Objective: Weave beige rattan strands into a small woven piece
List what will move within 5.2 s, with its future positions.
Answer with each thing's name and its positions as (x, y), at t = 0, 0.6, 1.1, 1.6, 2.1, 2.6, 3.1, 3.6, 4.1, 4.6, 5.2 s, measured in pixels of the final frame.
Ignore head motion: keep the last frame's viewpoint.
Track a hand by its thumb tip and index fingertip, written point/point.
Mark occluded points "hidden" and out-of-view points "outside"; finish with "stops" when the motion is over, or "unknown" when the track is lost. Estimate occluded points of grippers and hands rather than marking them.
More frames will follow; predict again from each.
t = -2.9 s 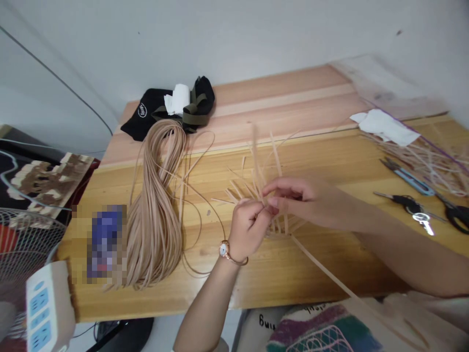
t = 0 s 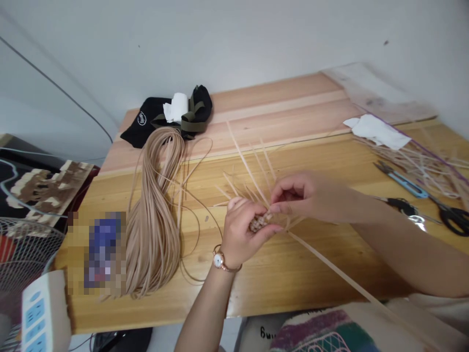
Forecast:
left hand: (281, 224)/(268, 219) (283, 225)/(267, 222) (280, 223)/(269, 219) (283, 225)/(268, 220) (286, 227)/(269, 221) (291, 235)/(268, 222) (274, 228)/(270, 227) (272, 228)/(270, 227) stops

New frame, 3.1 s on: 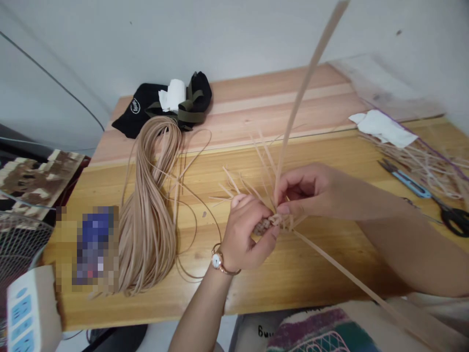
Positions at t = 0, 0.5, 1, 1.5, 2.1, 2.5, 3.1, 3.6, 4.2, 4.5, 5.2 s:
small woven beige rattan piece with loose strand ends: (270, 223) (268, 222) (268, 221) (267, 221) (268, 223) (267, 224) (267, 222) (266, 226) (266, 230) (264, 226) (258, 223)
left hand: (276, 227)/(272, 225) (274, 227)/(273, 225) (272, 225)/(271, 225) (273, 226)/(271, 226) (271, 227)/(268, 225) (276, 227)/(270, 224) (262, 205)/(260, 219) (256, 204)/(253, 218) (256, 204)/(254, 220) (254, 202)/(255, 217) (281, 224)/(265, 216)
right hand: (277, 212)/(278, 208) (276, 213)/(277, 209) (275, 213)/(274, 208) (275, 214)/(276, 209) (275, 216)/(274, 209) (273, 214)/(271, 209) (268, 211)/(262, 203) (260, 218)/(267, 221) (266, 222)/(268, 224) (267, 227)/(265, 219) (271, 218)/(267, 212)

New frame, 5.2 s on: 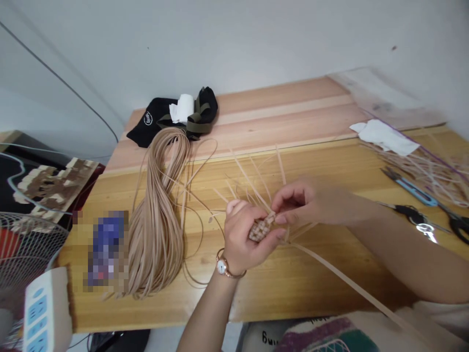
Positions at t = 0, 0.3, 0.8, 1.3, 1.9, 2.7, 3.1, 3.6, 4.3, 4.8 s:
right hand: (275, 223)/(272, 218) (273, 220)/(275, 221) (274, 227)/(278, 223) (273, 231)/(279, 223) (276, 218)/(278, 222) (279, 212)/(279, 218) (275, 214)/(278, 216) (272, 214)/(273, 212) (270, 215)/(270, 213) (274, 213)/(275, 213)

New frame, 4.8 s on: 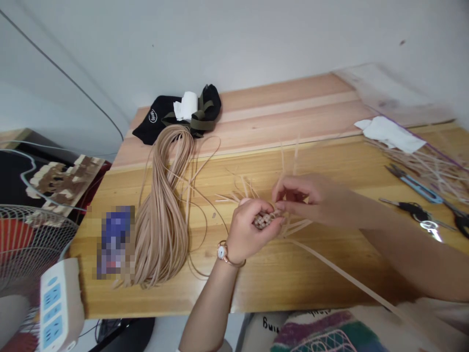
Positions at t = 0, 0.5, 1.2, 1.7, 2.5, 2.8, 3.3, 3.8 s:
left hand: (281, 218)/(272, 216) (281, 218)/(273, 215) (284, 219)/(271, 216) (262, 204)/(264, 219) (274, 211)/(270, 218) (275, 213)/(272, 212) (281, 220)/(275, 220) (276, 214)/(275, 216)
right hand: (277, 207)/(278, 207) (278, 204)/(275, 207) (274, 209)/(279, 213) (270, 214)/(272, 215) (272, 207)/(272, 210) (272, 206)/(269, 209) (274, 208)/(269, 210) (269, 209)/(264, 208)

